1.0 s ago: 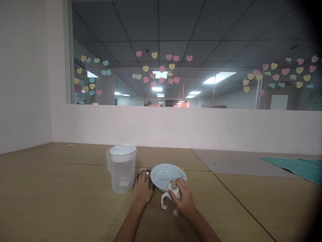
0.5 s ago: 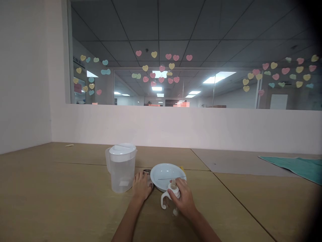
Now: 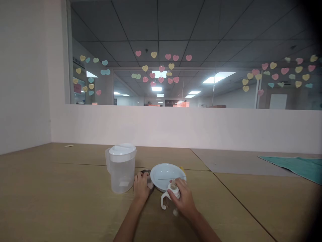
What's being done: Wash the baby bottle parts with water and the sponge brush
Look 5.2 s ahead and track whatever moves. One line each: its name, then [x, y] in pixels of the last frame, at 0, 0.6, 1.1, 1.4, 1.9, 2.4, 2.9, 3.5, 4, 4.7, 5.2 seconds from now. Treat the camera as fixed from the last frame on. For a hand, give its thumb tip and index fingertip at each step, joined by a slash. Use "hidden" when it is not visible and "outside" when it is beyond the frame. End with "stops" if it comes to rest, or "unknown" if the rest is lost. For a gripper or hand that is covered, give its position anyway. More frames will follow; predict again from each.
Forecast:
clear dome bottle cap: [149, 184] [160, 182] [170, 183] [172, 183] [174, 187] [172, 184] stops
left hand: [144, 186]/[148, 176] [163, 184]/[162, 181] [168, 191]/[171, 187] [169, 193]/[172, 185] [172, 196]/[176, 181] [173, 195]/[173, 179] [172, 193]/[174, 179] [151, 175]/[150, 166] [148, 186]/[146, 174] [146, 179]/[147, 168] [134, 167]/[116, 166]
right hand: [169, 190]/[171, 187] [170, 192]/[177, 174] [173, 193]/[176, 178] [173, 193]/[177, 178] [173, 194]/[175, 179] [172, 192]/[173, 178] stops

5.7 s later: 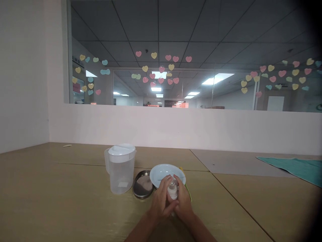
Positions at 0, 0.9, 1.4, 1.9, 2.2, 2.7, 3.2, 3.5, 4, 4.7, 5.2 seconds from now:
clear dome bottle cap: [173, 184] [177, 186] [181, 186] [187, 174] [183, 174] [163, 176] stops
left hand: [177, 201]/[172, 178] [177, 208]/[173, 181] [176, 205]/[175, 181] [179, 206]/[173, 181] [180, 206]/[174, 180] [181, 206]/[174, 180] [179, 206]/[174, 180] [177, 206]/[173, 179] stops
right hand: [169, 190]/[174, 175] [173, 187]/[178, 176] [176, 190]/[185, 179] [185, 176]/[190, 167] [182, 177]/[186, 170] [178, 181]/[178, 178] [181, 176]/[178, 183] [177, 186]/[174, 183] [175, 190]/[172, 187] [180, 187]/[179, 176] [176, 190]/[180, 176]

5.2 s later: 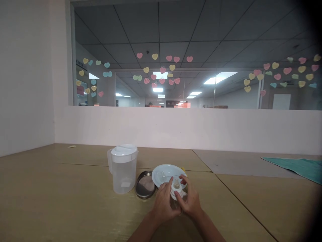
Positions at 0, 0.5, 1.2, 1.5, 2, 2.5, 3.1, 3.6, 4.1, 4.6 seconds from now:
white collar ring with nipple: [177, 188] [177, 186] [176, 182] [182, 175] [185, 181] [194, 175] [201, 174] [199, 174] [188, 176] [184, 179]
right hand: [178, 191]/[182, 177] [176, 192]/[179, 177] [176, 188]/[178, 175] [180, 179]/[185, 169] [183, 186]/[180, 173] [191, 179]/[193, 171] [197, 174]/[199, 171] [196, 175]/[198, 171] [184, 178]/[188, 172] [178, 182]/[181, 173]

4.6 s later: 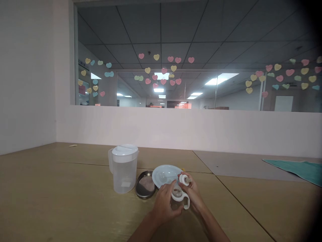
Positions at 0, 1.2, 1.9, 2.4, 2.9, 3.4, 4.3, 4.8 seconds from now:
left hand: [181, 208]/[177, 181] [178, 200]/[176, 182] [179, 201]/[177, 183] [179, 201]/[178, 184] [178, 200]/[178, 183] [179, 201]/[177, 183] [171, 190]/[169, 177] [141, 170]/[124, 167]
right hand: [179, 182]/[182, 173] [183, 177]/[186, 169] [181, 178]/[186, 173] [181, 180]/[185, 179] [185, 180]/[187, 176] [186, 180]/[182, 175] [184, 180]/[184, 175] [181, 182]/[179, 181]

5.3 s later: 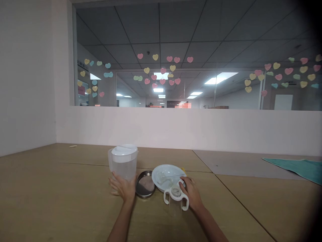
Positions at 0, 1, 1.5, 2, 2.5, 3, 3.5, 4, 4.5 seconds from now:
translucent pitcher with white lid: [124, 169] [145, 163] [147, 164] [147, 164] [146, 162] [138, 158] [150, 163] [151, 166] [141, 159]
left hand: [135, 171]/[113, 171] [141, 175]/[137, 164] [141, 176]/[142, 165] [142, 176]/[143, 165] [143, 173]/[136, 162] [145, 171]/[124, 163] [148, 175]/[135, 165] [147, 176]/[138, 166] [142, 172]/[125, 165]
right hand: [181, 182]/[179, 181] [188, 183]/[187, 191] [184, 187]/[187, 197] [183, 186]/[187, 197] [183, 188]/[187, 198] [182, 187]/[186, 197] [183, 184]/[186, 195] stops

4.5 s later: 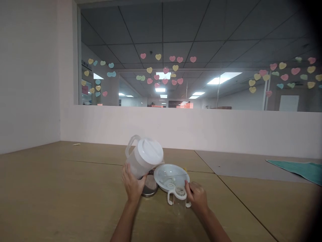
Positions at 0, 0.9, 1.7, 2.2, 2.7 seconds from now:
translucent pitcher with white lid: [144, 157] [130, 164] [127, 167] stops
left hand: [145, 170]/[128, 163] [137, 171]/[118, 168] [144, 173]/[133, 166] [165, 184]/[168, 185] [169, 186]/[168, 185]

